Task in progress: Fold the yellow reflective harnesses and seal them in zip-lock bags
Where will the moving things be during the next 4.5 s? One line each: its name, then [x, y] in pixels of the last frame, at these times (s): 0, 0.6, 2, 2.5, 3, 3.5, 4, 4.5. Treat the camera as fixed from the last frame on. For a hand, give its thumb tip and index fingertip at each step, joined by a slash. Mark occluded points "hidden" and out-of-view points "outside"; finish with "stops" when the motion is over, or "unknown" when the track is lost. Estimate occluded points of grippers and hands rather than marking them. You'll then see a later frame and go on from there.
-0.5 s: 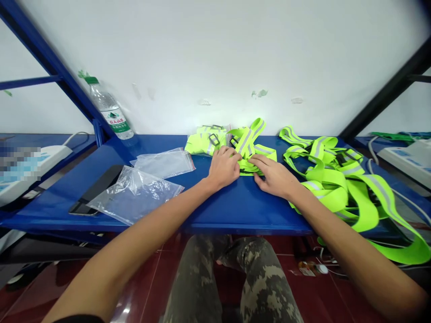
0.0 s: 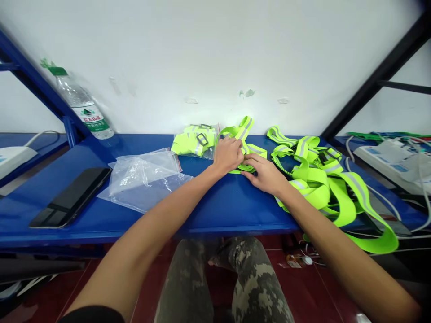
yellow reflective harness: [243, 149] [238, 152] [238, 154] stops
left hand: [237, 149]/[241, 148] [242, 175]/[239, 157] [241, 159]/[234, 157] [241, 157]/[237, 163] [245, 162]/[241, 165] [236, 161]/[234, 162] [231, 160]/[231, 158] [235, 154]/[232, 160]
right hand: [243, 173]/[239, 165] [244, 173]/[241, 163] [247, 159]/[241, 156] [247, 155]/[247, 152] [245, 154]/[244, 154] [243, 163]/[245, 159] [233, 181]/[229, 167] [238, 163]/[239, 163]

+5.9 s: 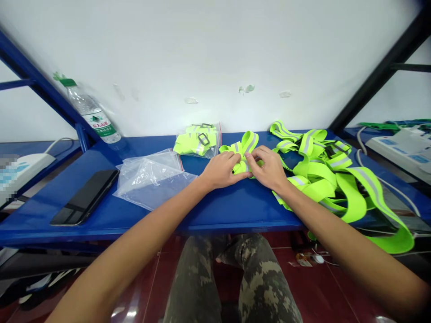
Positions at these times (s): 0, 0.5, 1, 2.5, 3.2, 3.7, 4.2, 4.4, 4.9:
yellow reflective harness: [243, 155] [242, 158] [238, 162] [233, 160] [231, 158] [240, 160] [236, 156] [233, 156] [231, 160]
left hand: [250, 173]/[239, 165] [244, 156]/[226, 167] [231, 143]/[226, 154] [228, 142]/[223, 150] [224, 144]/[219, 140] [241, 171]/[237, 143] [231, 165]/[231, 158] [229, 165]/[225, 163] [238, 172]/[225, 131]
right hand: [247, 154]/[248, 163] [241, 167]/[238, 156] [240, 159]/[238, 154] [231, 151]/[237, 159] [224, 167]/[229, 157] [229, 158]/[231, 154] [225, 164]/[223, 142] [220, 169]/[221, 140] [219, 165]/[221, 155]

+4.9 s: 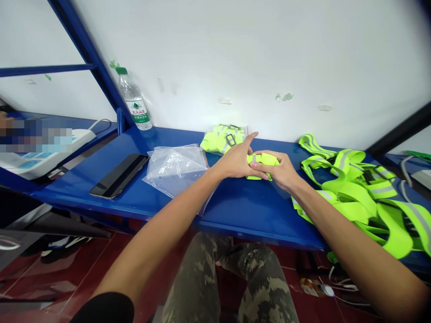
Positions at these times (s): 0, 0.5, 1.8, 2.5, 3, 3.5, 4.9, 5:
yellow reflective harness: [263, 164] [256, 164] [266, 156] [263, 160] [259, 167] [261, 164] [264, 159] [264, 159]
clear zip-lock bag: [177, 173] [181, 182] [218, 158] [213, 151] [221, 143] [226, 140] [235, 146] [236, 145]
left hand: [268, 177]/[260, 133] [219, 183]/[227, 148] [241, 147]/[241, 151] [246, 145]/[244, 150] [250, 144]/[247, 147] [261, 152]/[257, 156] [257, 159]/[253, 163] [258, 159]/[254, 164]
right hand: [251, 167]/[252, 157] [254, 161]/[259, 153] [273, 145]/[271, 149] [263, 151]/[263, 152] [258, 156]/[257, 150] [261, 153]/[259, 149] [263, 161]/[266, 148] [263, 162]/[268, 148]

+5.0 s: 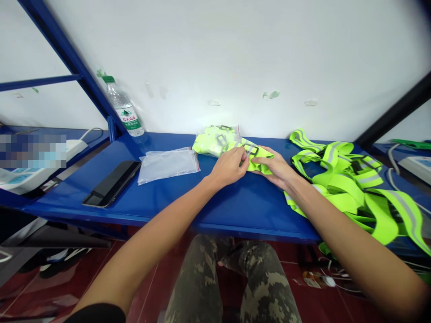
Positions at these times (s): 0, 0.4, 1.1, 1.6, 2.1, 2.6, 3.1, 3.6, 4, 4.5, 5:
yellow reflective harness: [253, 158] [251, 154] [249, 156] [244, 154] [241, 155] [239, 148] [226, 159] [226, 159] [226, 159] [228, 161] [230, 158]
clear zip-lock bag: [225, 146] [228, 147] [226, 148] [228, 152] [224, 154] [230, 147] [227, 160] stops
left hand: [247, 158]/[244, 163] [253, 164]/[251, 162] [246, 158]/[245, 160] [252, 163]/[252, 163] [248, 160]/[247, 161] [255, 164]/[254, 161] [258, 168]/[258, 169] [252, 168]/[255, 149] [246, 167]/[255, 157] [261, 178]/[257, 160] [261, 174]/[258, 153]
right hand: [252, 161]/[257, 147] [250, 153]/[259, 151] [249, 154]/[256, 153] [248, 156]/[256, 153] [246, 161]/[253, 155] [254, 154]/[262, 153] [251, 160]/[259, 156] [248, 159]/[255, 158] [256, 158]/[257, 155] [255, 158]/[258, 155] [255, 153]/[264, 151]

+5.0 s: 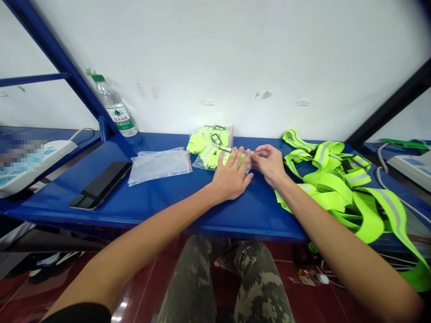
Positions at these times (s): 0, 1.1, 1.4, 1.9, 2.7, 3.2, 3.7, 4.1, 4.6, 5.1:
yellow reflective harness: [222, 159] [222, 166] [222, 168] [223, 165] [215, 166] stops
left hand: [252, 175]/[250, 153] [247, 160]/[245, 143] [243, 152]/[245, 142] [244, 152]/[246, 140] [235, 146]/[240, 134] [240, 149]/[243, 133] [237, 150]/[241, 134] [240, 155]/[244, 143] [238, 155]/[242, 143] [238, 160]/[242, 140]
right hand: [247, 154]/[256, 151] [244, 156]/[253, 148] [245, 155]/[253, 147] [244, 154]/[253, 149] [236, 165]/[239, 164] [235, 161]/[237, 168] [237, 162]/[241, 162] [237, 162]/[238, 164] [237, 162]/[246, 157] [237, 164]/[246, 157]

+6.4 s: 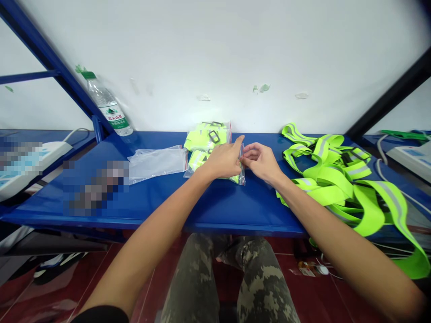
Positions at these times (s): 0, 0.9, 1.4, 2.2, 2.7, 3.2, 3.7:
left hand: [236, 162]/[243, 136] [239, 148]/[244, 132] [239, 146]/[243, 127] [242, 160]/[247, 130] [239, 155]/[240, 130] [240, 152]/[239, 130] [239, 147]/[243, 128]

